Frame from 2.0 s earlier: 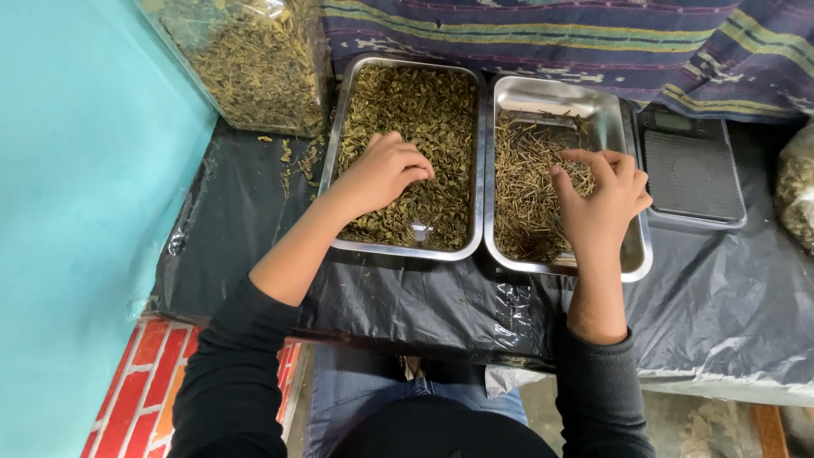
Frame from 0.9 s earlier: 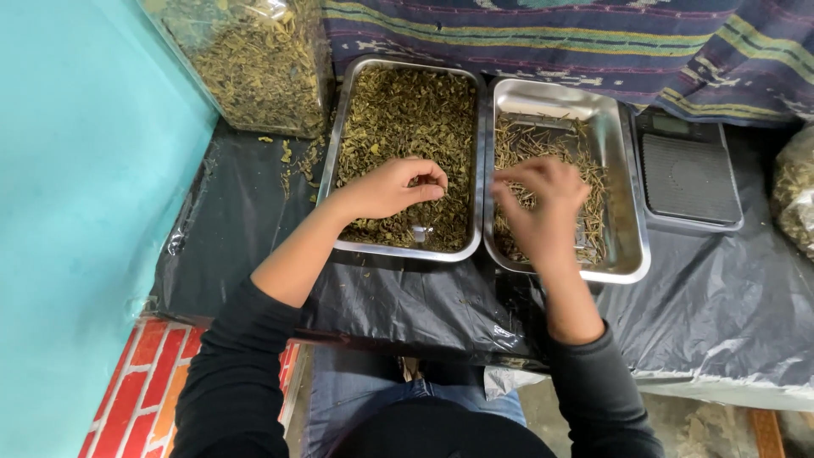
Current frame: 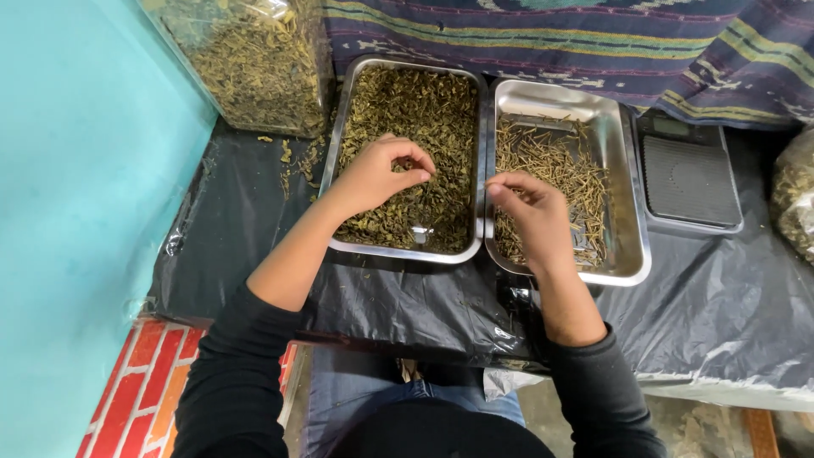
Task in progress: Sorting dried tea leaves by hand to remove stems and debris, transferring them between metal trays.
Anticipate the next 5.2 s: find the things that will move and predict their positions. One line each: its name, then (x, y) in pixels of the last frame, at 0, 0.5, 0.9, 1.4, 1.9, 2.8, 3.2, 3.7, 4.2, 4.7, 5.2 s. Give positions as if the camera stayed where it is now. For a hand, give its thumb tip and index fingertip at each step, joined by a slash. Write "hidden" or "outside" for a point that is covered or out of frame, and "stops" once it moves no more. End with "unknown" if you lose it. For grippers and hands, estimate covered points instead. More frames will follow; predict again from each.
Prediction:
small dried tea stem: hidden hidden hidden hidden hidden hidden hidden hidden (424, 198) (455, 200) hidden
left hand: (430, 173)/(432, 171) (416, 202)/(419, 197) (394, 150)/(395, 147) (398, 161)/(413, 156) (409, 183)/(436, 179) (432, 200)/(438, 197) (415, 173)/(414, 173) (405, 219)/(416, 212) (427, 197)/(415, 196) (460, 203)/(446, 202) (391, 200)/(408, 184)
right hand: (482, 192)/(484, 183) (562, 175)/(575, 140) (563, 172)/(573, 143) (558, 173)/(564, 148) (553, 173)/(558, 148) (538, 179)/(541, 158) (537, 178)/(536, 159) (536, 178)/(535, 158) (536, 178)/(535, 161) (457, 203)/(460, 194) (570, 177)/(562, 170)

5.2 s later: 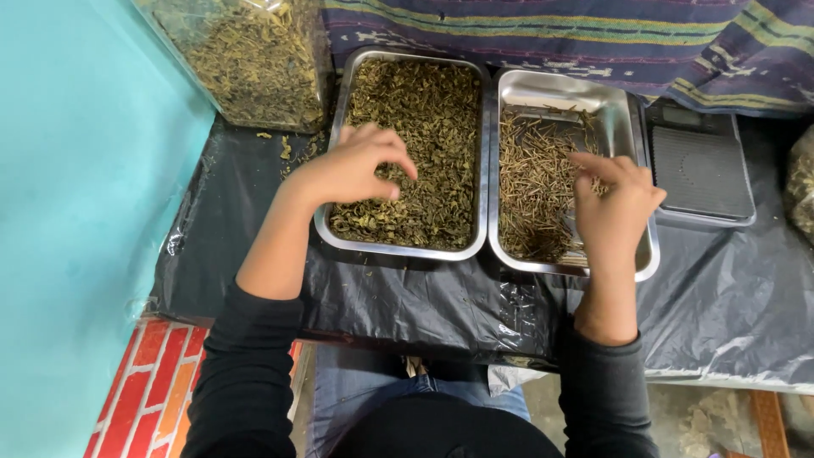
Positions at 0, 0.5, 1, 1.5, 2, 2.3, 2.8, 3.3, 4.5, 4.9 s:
small dried tea stem: hidden hidden hidden (437, 188) (471, 199) hidden hidden hidden hidden hidden
left hand: (392, 197)/(409, 179) (396, 139)/(412, 124) (418, 188)/(423, 189) (437, 186)/(426, 184) (470, 207)/(456, 204) (414, 239)/(439, 224) (400, 138)/(410, 124) (404, 174)/(421, 144) (407, 145)/(407, 153) (434, 153)/(438, 143)
right hand: (577, 170)/(568, 164) (555, 173)/(556, 155) (553, 175)/(553, 159) (513, 182)/(512, 170) (478, 194)/(482, 190) (596, 162)/(634, 122) (571, 165)/(613, 126) (568, 166)/(591, 133) (572, 164)/(586, 136) (569, 165)/(584, 136)

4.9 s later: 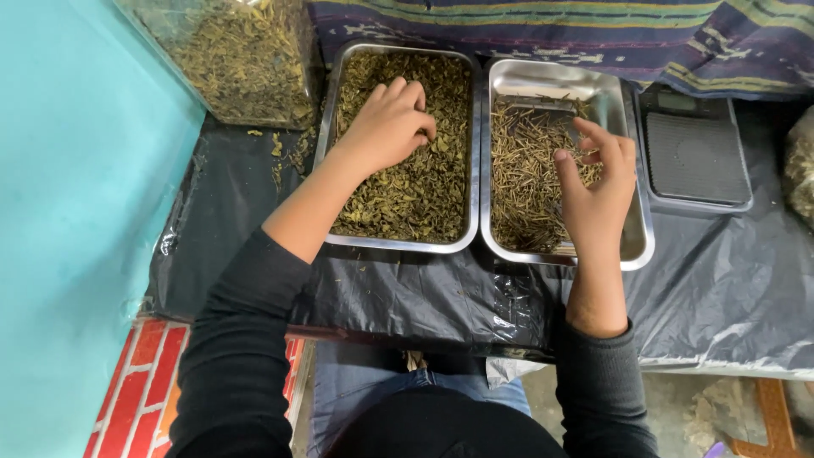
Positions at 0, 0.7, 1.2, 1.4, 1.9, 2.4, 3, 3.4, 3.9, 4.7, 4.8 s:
small dried tea stem: hidden (425, 145) (437, 145) (470, 169) hidden hidden hidden hidden hidden hidden hidden
left hand: (426, 146)/(431, 136) (419, 143)/(418, 146) (435, 149)/(429, 160) (467, 167)/(462, 177) (345, 138)/(365, 116) (411, 162)/(443, 138) (321, 130)/(331, 128) (324, 136)/(328, 139) (353, 140)/(346, 141) (389, 133)/(381, 138) (389, 131)/(382, 137)
right hand: (561, 153)/(576, 123) (545, 158)/(558, 127) (494, 177)/(496, 157) (467, 192)/(475, 172) (587, 169)/(619, 123) (575, 159)/(607, 121) (567, 160)/(590, 126) stops

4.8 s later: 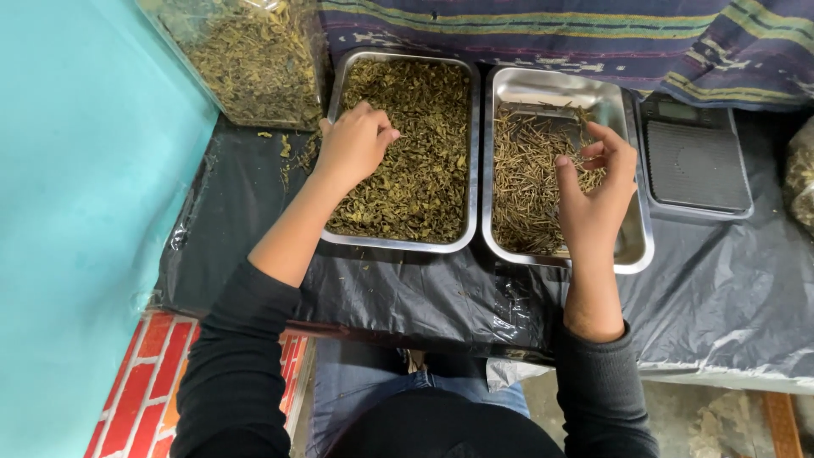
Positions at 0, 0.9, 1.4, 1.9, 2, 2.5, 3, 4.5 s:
left hand: (395, 133)/(389, 139) (506, 134)/(512, 132) (397, 204)/(402, 146) (401, 183)/(417, 156) (412, 161)/(419, 142) (425, 130)/(436, 102) (378, 90)/(413, 78) (447, 128)/(447, 119)
right hand: (565, 158)/(592, 128) (595, 154)/(625, 126) (598, 156)/(625, 130) (578, 156)/(603, 130) (577, 156)/(601, 130) (577, 157)/(596, 132) (581, 152)/(595, 133) (558, 157)/(555, 146)

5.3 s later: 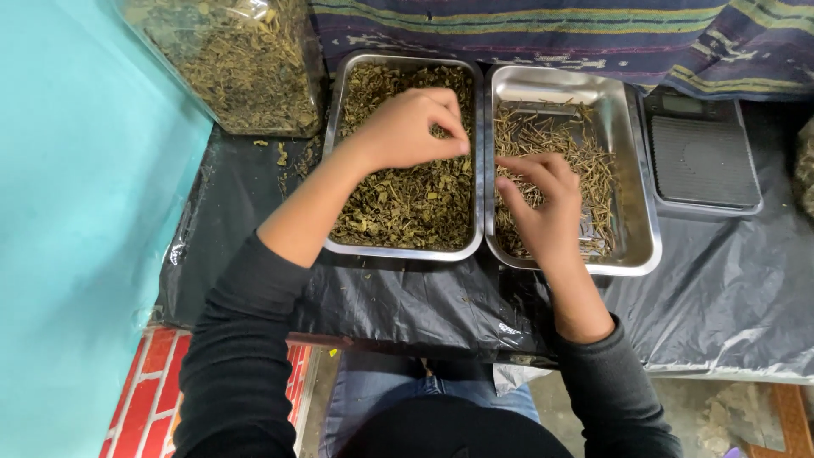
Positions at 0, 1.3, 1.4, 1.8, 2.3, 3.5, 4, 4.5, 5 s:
small dried tea stem: hidden (405, 188) (405, 186) (436, 195) (456, 199) hidden hidden hidden hidden
left hand: (468, 142)/(462, 147) (402, 187)/(388, 187) (404, 185)/(389, 186) (434, 194)/(422, 195) (391, 194)/(389, 190) (396, 174)/(414, 152) (399, 157)/(414, 150) (408, 132)/(413, 127) (422, 158)/(417, 154)
right hand: (496, 180)/(501, 163) (529, 166)/(534, 152) (507, 175)/(509, 162) (442, 213)/(444, 195) (455, 205)/(457, 187) (572, 160)/(589, 126) (572, 161)/(584, 128) (567, 162)/(579, 129) (534, 166)/(544, 136)

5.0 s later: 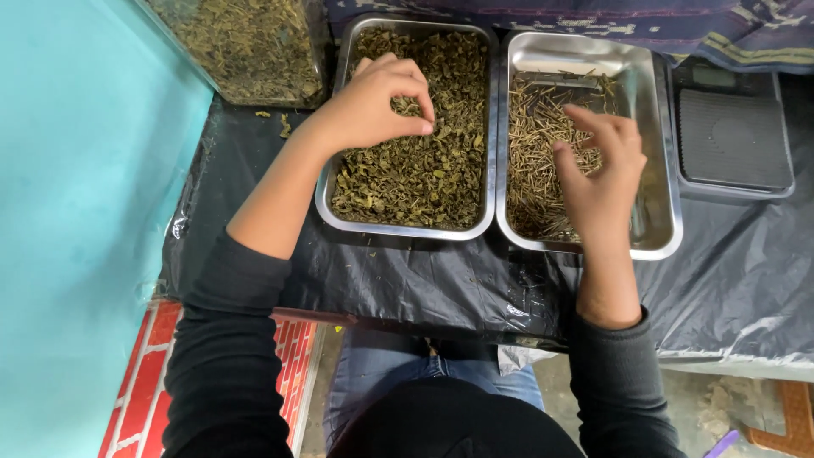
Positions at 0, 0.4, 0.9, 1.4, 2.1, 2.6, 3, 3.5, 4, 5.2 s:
left hand: (434, 131)/(428, 128) (427, 173)/(429, 173) (419, 193)/(414, 192) (464, 177)/(453, 170) (431, 204)/(410, 199) (414, 183)/(410, 189) (397, 124)/(403, 121) (419, 117)/(421, 111) (430, 98)/(430, 100) (429, 117)/(419, 125)
right hand: (553, 143)/(567, 110) (459, 189)/(457, 174) (469, 184)/(468, 163) (461, 178)/(473, 180) (553, 148)/(563, 160) (566, 141)/(580, 146) (571, 141)/(577, 134) (568, 144)/(574, 134) (552, 141)/(552, 133) (569, 127)/(567, 92)

